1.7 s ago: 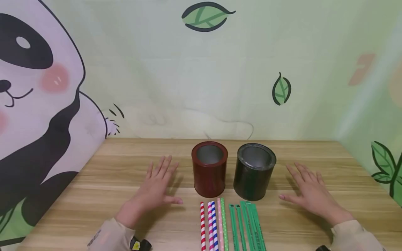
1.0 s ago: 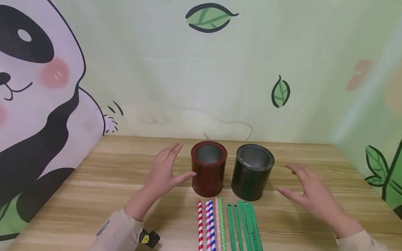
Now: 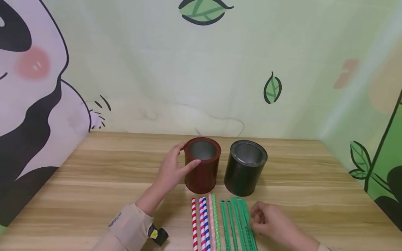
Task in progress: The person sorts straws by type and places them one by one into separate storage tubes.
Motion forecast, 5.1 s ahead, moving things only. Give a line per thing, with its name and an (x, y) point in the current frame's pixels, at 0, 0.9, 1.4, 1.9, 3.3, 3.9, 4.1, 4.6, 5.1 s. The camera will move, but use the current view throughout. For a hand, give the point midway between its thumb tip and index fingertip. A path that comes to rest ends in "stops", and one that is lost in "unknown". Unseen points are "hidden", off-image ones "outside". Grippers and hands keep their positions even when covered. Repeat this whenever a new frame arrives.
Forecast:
green wrapped straw: (250, 227) (253, 231) (256, 229) (261, 213) (223, 114) (208, 138) (206, 141) stops
right hand: (243, 213) (245, 217) (244, 214) (250, 192) (224, 102) (206, 127) (204, 131) (206, 131) (219, 129)

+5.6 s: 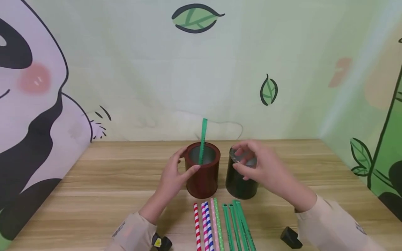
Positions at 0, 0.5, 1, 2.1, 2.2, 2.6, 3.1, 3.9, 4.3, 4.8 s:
green wrapped straw: (247, 228) (247, 228) (247, 228) (251, 235) (251, 235) (252, 235) (254, 230) (254, 205) (252, 183) (242, 133)
right hand: (229, 156) (236, 189) (241, 211) (242, 219) (242, 219) (241, 218) (244, 214) (241, 178) (239, 153) (238, 110)

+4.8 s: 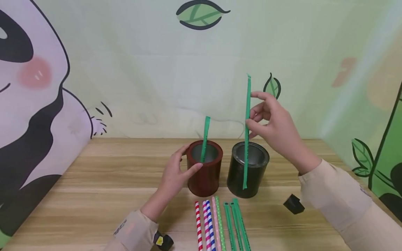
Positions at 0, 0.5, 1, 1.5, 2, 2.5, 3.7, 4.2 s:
green wrapped straw: (247, 132) (231, 105) (217, 121) (210, 135) (208, 141) (205, 145) stops
right hand: (242, 109) (232, 87) (219, 100) (209, 119) (206, 131) (207, 127) (224, 121) (232, 154)

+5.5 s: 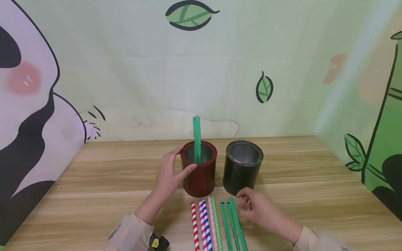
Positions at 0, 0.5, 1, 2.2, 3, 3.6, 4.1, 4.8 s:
green wrapped straw: (239, 226) (240, 227) (241, 228) (245, 228) (249, 219) (251, 204) (241, 168) (225, 117)
right hand: (232, 199) (233, 210) (231, 210) (234, 206) (236, 190) (236, 169) (233, 137) (228, 98)

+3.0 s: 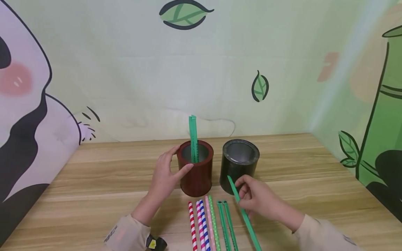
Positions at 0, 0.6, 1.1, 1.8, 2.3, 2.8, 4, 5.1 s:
green wrapped straw: (246, 218) (247, 203) (237, 167) (221, 116) (210, 121) (205, 132) (200, 143) (201, 143)
right hand: (233, 189) (233, 168) (229, 136) (223, 97) (212, 98) (204, 111) (200, 128) (217, 142)

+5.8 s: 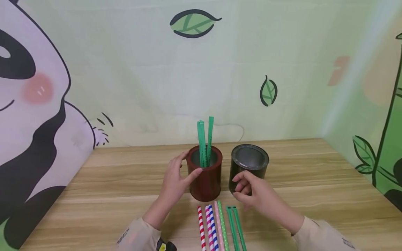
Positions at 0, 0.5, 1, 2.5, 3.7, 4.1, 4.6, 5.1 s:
green wrapped straw: (240, 230) (240, 230) (240, 230) (246, 232) (256, 206) (248, 178) (235, 143) (230, 121)
right hand: (228, 183) (232, 207) (234, 217) (236, 217) (240, 172) (237, 145) (233, 117) (233, 100)

